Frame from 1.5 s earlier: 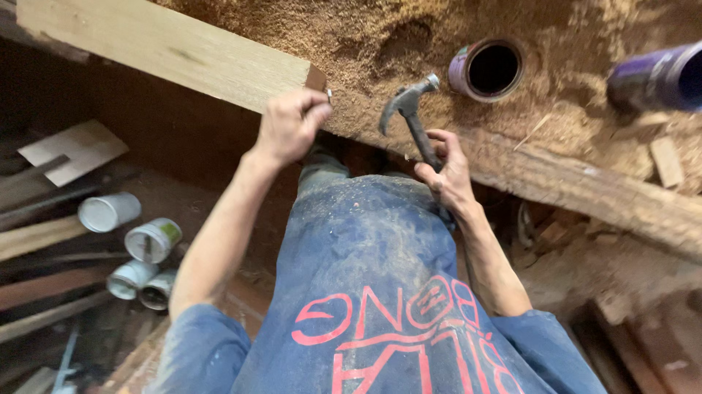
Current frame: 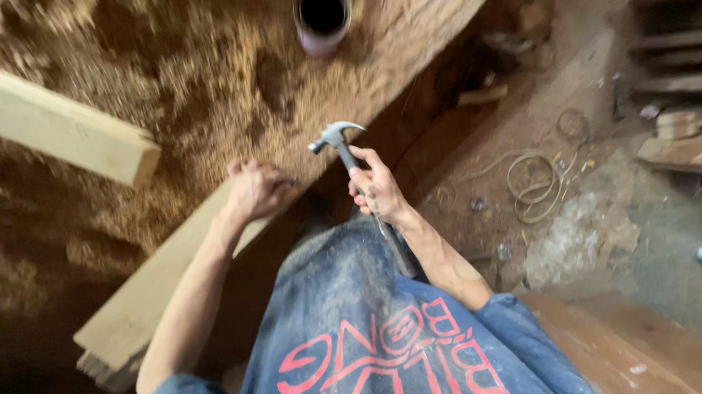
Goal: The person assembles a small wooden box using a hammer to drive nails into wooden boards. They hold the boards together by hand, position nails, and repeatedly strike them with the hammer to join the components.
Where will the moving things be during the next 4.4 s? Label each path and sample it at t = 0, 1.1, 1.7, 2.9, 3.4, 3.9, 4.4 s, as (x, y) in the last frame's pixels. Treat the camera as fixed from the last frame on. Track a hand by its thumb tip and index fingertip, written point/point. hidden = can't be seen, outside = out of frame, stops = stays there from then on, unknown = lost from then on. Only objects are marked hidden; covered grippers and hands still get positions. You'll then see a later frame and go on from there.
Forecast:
claw hammer: (358, 178) outside outside outside outside outside (387, 42)
open tin can with lilac and red label: (321, 22) outside outside outside outside outside outside
small steel nail: hidden hidden hidden outside outside (398, 34) (311, 103)
left hand: (289, 190)/(287, 185) outside/(370, 10) outside outside outside (392, 43)/(391, 42) (316, 113)/(309, 106)
right hand: (351, 172)/(349, 153) outside outside outside outside (400, 36)/(401, 34) (397, 72)/(393, 58)

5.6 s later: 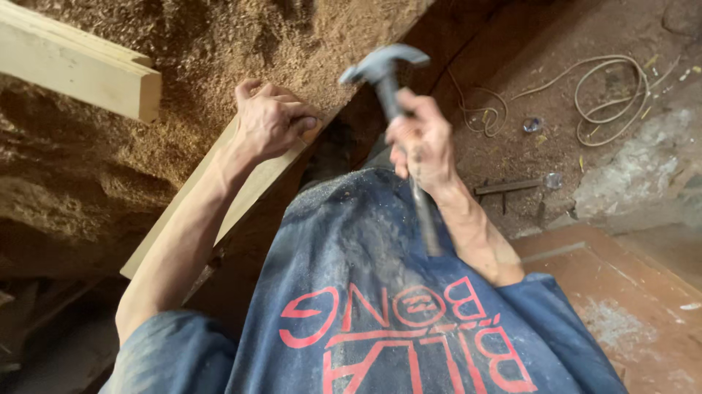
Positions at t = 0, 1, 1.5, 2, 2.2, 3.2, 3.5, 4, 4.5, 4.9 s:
claw hammer: (399, 126) (371, 134) (352, 167) (372, 147) (352, 152) (404, 129) (387, 139) (372, 141) (418, 97) (455, 80)
left hand: (314, 125)/(315, 115) (314, 143)/(260, 94) (308, 137)/(262, 88) (299, 100)/(263, 112) (288, 95)/(274, 102) (284, 96)/(266, 103) (294, 114)/(273, 92) (289, 102)/(279, 92) (289, 98)/(278, 94) (279, 102)/(273, 103)
right hand: (391, 122)/(394, 94) (407, 126)/(417, 101) (379, 157)/(381, 128) (409, 137)/(415, 118) (390, 148)/(395, 127) (415, 134)/(423, 112) (400, 144)/(405, 123) (396, 149)/(400, 127) (439, 124)/(450, 100) (474, 103)/(487, 79)

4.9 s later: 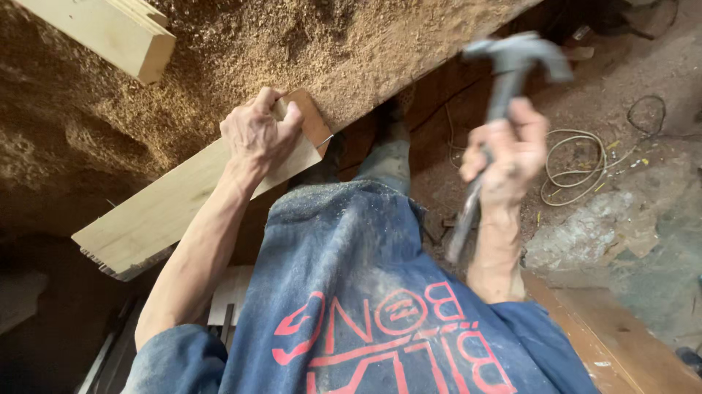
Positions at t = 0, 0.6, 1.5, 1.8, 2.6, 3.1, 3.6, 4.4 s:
claw hammer: (494, 123) (495, 131) (417, 154) (417, 153) (401, 157) (420, 151) (429, 150) (494, 111)
left hand: (287, 105)/(279, 106) (291, 100)/(279, 108) (325, 156)/(276, 79) (324, 149)/(283, 84) (328, 150)/(289, 86) (329, 147)/(293, 86) (336, 154)/(295, 88) (325, 157)/(281, 93)
right hand: (481, 130)/(495, 108) (501, 126)/(510, 107) (414, 152)/(424, 133) (411, 150)/(423, 130) (401, 157)/(403, 135) (415, 153)/(417, 130) (428, 145)/(429, 126) (486, 111)/(491, 88)

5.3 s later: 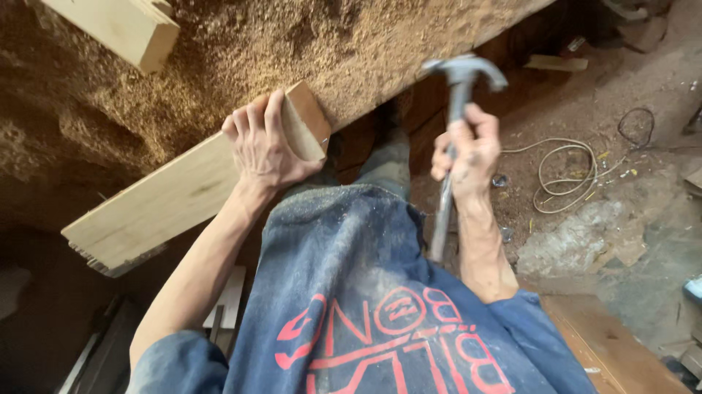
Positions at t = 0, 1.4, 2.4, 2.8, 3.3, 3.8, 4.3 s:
claw hammer: (455, 129) (421, 47) stops
long pale wooden board assembly: (189, 186) (189, 186) (189, 186) (189, 186) (244, 131) (245, 143) (227, 200)
small steel nail: hidden hidden hidden hidden hidden outside (414, 82)
left hand: (316, 156)/(275, 91) (211, 164)/(177, 201) (286, 132)/(257, 179) (323, 121)/(302, 139) (328, 124)/(314, 135) (351, 94)/(336, 100) (415, 91)/(398, 78)
right hand: (456, 123)/(463, 107) (374, 70)/(378, 45) outside outside outside outside (416, 74)/(419, 77)

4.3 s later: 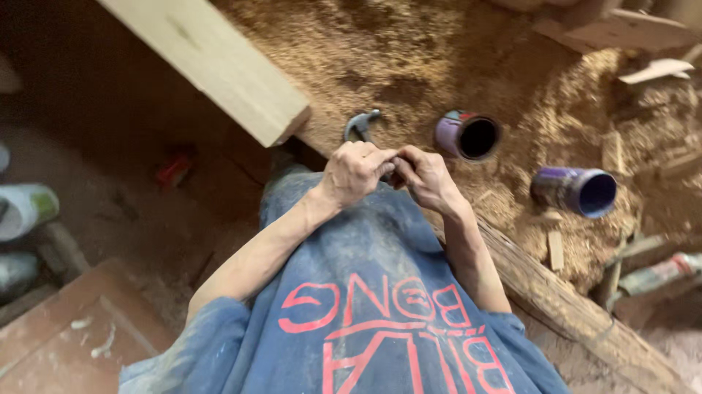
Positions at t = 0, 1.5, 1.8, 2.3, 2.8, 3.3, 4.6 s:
claw hammer: (367, 140) (363, 145) (340, 120) (313, 109) (308, 116) (311, 118) (265, 163)
long pale wooden board assembly: (203, 49) (129, 5) (128, 2) (125, 6) (125, 3) outside outside
small steel nail: (393, 162) (254, 75) (253, 70) (249, 65) (248, 68) (252, 71) (245, 79)
left hand: (392, 166)/(394, 150) (251, 62)/(254, 66) (251, 61)/(250, 63) (253, 67)/(252, 66) (252, 67)/(251, 66) (253, 70)/(250, 67) (248, 96)/(229, 60)
right hand: (395, 160)/(391, 163) (344, 141)/(348, 121) (307, 113)/(311, 76) (274, 103)/(274, 72) (266, 108)/(270, 78) (272, 104)/(271, 77) (266, 129)/(275, 126)

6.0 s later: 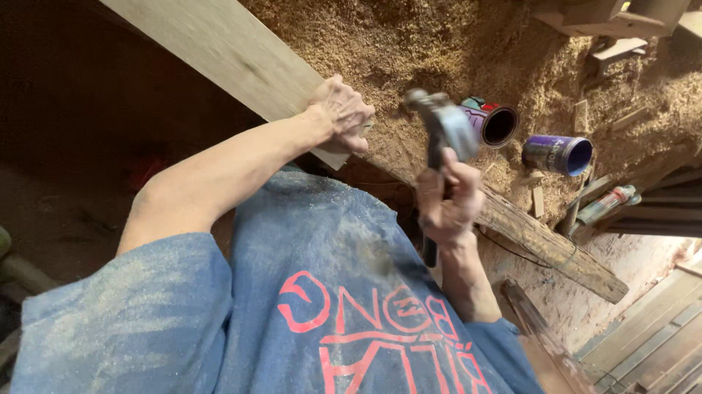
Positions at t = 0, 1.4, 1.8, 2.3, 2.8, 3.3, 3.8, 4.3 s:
claw hammer: (437, 162) (410, 177) (447, 180) (411, 186) (429, 173) (442, 212) (555, 233) (513, 251)
long pale wooden board assembly: (225, 57) (194, 25) (197, 29) (199, 19) (193, 3) (212, 15) (225, 5) (227, 5)
left hand: (356, 139)/(341, 126) (365, 139)/(334, 111) (361, 134)/(336, 116) (365, 140)/(337, 116) (359, 133)/(334, 107) (359, 133)/(332, 105) (366, 81)/(350, 65) (364, 70)/(346, 68)
right hand: (427, 177)/(443, 165) (405, 185)/(420, 171) (418, 184)/(435, 175) (402, 185)/(402, 188) (422, 180)/(429, 182) (387, 177)/(396, 170) (518, 254)/(536, 223) (458, 224)/(450, 222)

